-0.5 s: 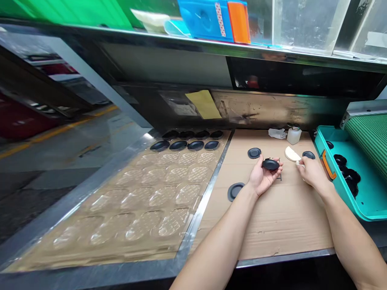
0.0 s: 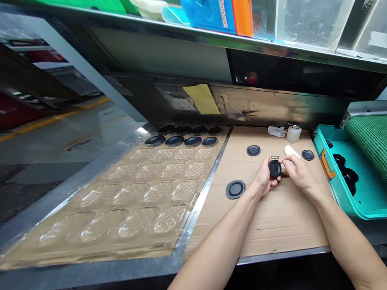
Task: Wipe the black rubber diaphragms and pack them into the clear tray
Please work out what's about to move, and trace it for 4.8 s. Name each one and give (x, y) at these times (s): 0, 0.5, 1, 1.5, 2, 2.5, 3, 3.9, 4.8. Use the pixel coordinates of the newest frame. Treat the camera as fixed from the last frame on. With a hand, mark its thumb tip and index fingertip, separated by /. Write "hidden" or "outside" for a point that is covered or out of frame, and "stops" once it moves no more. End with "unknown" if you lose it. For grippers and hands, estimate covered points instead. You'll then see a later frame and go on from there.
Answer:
black rubber diaphragm: (275, 168) (277, 173) (281, 175) (281, 174) (281, 176) (279, 175) (275, 170) (280, 176) (282, 177)
left hand: (269, 155)/(281, 162) (274, 158)/(283, 171) (277, 160)/(284, 178) (278, 162)/(284, 179) (278, 162)/(284, 179) (276, 161)/(283, 175) (270, 159)/(282, 167) (277, 161)/(283, 178) (280, 163)/(285, 180)
right hand: (286, 161)/(283, 165) (282, 167)/(279, 169) (284, 169)/(281, 172) (283, 170)/(282, 172) (283, 170)/(282, 172) (283, 169)/(281, 171) (284, 164)/(282, 166) (283, 170)/(283, 172) (286, 173)/(285, 175)

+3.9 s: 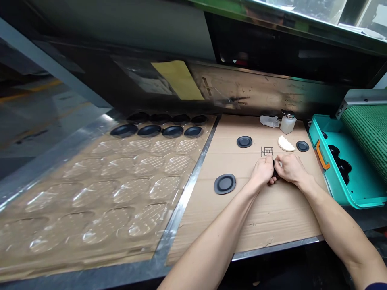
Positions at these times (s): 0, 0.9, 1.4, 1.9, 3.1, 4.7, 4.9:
black rubber diaphragm: (275, 168) (276, 169) (264, 160) (273, 157) (265, 154) (270, 157) (269, 156)
small white cloth: hidden hidden (290, 175) (290, 175) (289, 168) (294, 115) (293, 109)
left hand: (271, 153)/(277, 170) (274, 155)/(279, 172) (259, 152)/(272, 156) (285, 161)/(271, 145) (257, 146)/(271, 148) (261, 144)/(274, 151) (261, 144)/(274, 151)
right hand: (277, 162)/(277, 164) (280, 165)/(279, 167) (284, 158)/(283, 161) (284, 158)/(283, 160) (283, 156)/(281, 158) (296, 113)/(295, 114) (297, 106)/(297, 107)

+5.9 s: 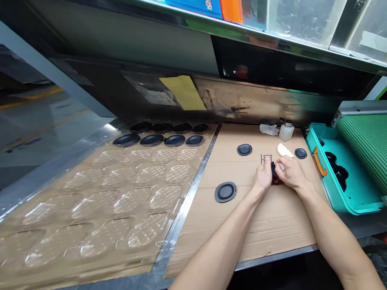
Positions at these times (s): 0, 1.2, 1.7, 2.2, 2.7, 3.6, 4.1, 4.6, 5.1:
black rubber diaphragm: (275, 172) (278, 172) (266, 168) (271, 165) (271, 176) (226, 193) stops
black rubber diaphragm: hidden hidden hidden hidden hidden outside outside (373, 131) (265, 162)
small white cloth: (281, 168) (294, 167) (286, 168) (288, 167) (290, 167) (307, 167) (305, 171) (302, 174) (299, 179)
left hand: (268, 158)/(277, 170) (274, 160)/(280, 172) (259, 160)/(274, 164) (283, 170)/(268, 152) (273, 168)/(266, 160) (247, 154)/(251, 141) (358, 131)/(352, 126) (374, 130)/(360, 128) (259, 151)/(269, 153)
right hand: (277, 165)/(276, 166) (279, 166)/(276, 168) (284, 165)/(282, 166) (285, 164)/(283, 165) (284, 163)/(282, 164) (282, 165)/(279, 164) (280, 166)/(276, 165) (282, 167)/(278, 164) (286, 157)/(285, 153)

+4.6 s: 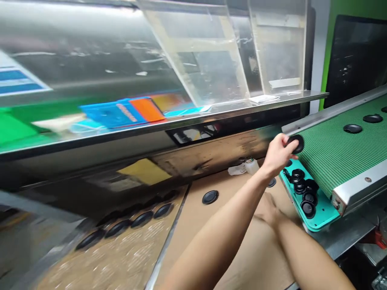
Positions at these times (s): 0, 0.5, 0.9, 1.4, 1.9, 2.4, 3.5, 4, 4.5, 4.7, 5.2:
black rubber diaphragm: (295, 144) (226, 206) (226, 203) (231, 197) (228, 201) (229, 203) (229, 205) (229, 206) (219, 207) stops
white half-round sponge: (252, 184) (253, 185) (241, 188) (227, 202) (231, 205) (238, 201) (240, 188) (239, 190) (251, 185) (249, 191) (242, 198)
small white cloth: (235, 215) (227, 223) stops
left hand: (297, 142)/(287, 145) (219, 196)/(230, 194) (217, 199)/(229, 192) (225, 196)/(233, 185) (225, 196)/(232, 190) (230, 196)/(236, 189) (228, 196)/(235, 191) (228, 197)/(236, 191) (216, 197)/(225, 192) (218, 198)/(224, 193) (218, 197)/(230, 194)
right hand: (249, 201)/(248, 199) (252, 189)/(254, 184) (240, 197)/(241, 184) (229, 211)/(226, 201) (234, 210)/(230, 201) (234, 205)/(236, 194) (237, 192)/(244, 182) (235, 197)/(242, 186) (251, 184)/(260, 175) (248, 193)/(256, 191) (242, 196)/(245, 199)

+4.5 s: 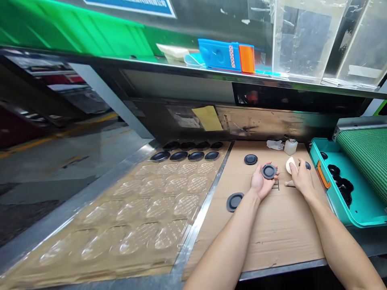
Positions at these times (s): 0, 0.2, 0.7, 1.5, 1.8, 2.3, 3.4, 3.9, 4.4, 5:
black rubber diaphragm: (269, 172) (269, 169) (271, 170) (277, 170) (281, 172) (280, 177) (237, 202) (230, 201) stops
black rubber diaphragm: (307, 166) (307, 166) (307, 166) (307, 166) (307, 166) (307, 166) (307, 166) (307, 166) (307, 166) (266, 173)
white half-round sponge: (290, 165) (289, 169) (286, 172) (288, 173) (290, 169) (289, 168) (288, 170) (279, 176) (277, 174) (274, 171)
left hand: (261, 163)/(271, 161) (263, 165)/(270, 162) (263, 163)/(275, 165) (286, 170)/(275, 161) (290, 178)/(279, 163) (282, 170)/(282, 178) (247, 207)/(245, 192) (278, 177)/(276, 167) (310, 172)/(306, 161) (270, 168)/(271, 168)
right hand: (293, 164)/(300, 159) (289, 171)/(293, 172) (288, 170)/(288, 175) (292, 170)/(289, 171) (296, 172)/(298, 176) (286, 174)/(289, 173) (286, 175)/(288, 174) (276, 183)/(278, 180) unknown

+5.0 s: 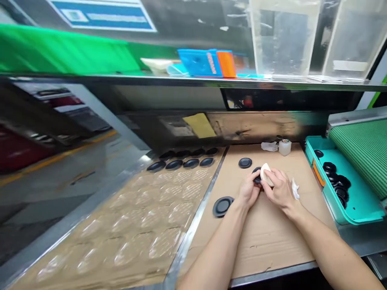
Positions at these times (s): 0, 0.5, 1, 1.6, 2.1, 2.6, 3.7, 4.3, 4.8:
black rubber diaphragm: (258, 176) (264, 174) (264, 176) (265, 175) (265, 175) (264, 175) (265, 183) (266, 185) (270, 184)
white half-round sponge: (265, 172) (267, 165) (271, 165) (270, 168) (272, 166) (274, 168) (282, 169) stops
left hand: (261, 170)/(262, 170) (260, 171)/(268, 165) (258, 170)/(266, 167) (262, 171)/(267, 167) (260, 171)/(267, 168) (259, 171)/(264, 166) (259, 167)/(267, 179) (262, 169)/(268, 181) (267, 172)/(272, 185)
right hand: (266, 179)/(265, 168) (262, 177)/(262, 171) (269, 173)/(268, 167) (269, 173)/(268, 169) (270, 173)/(271, 170) (275, 171)/(276, 168) (267, 178)/(267, 177) (268, 179)/(267, 179) (272, 180)/(273, 184)

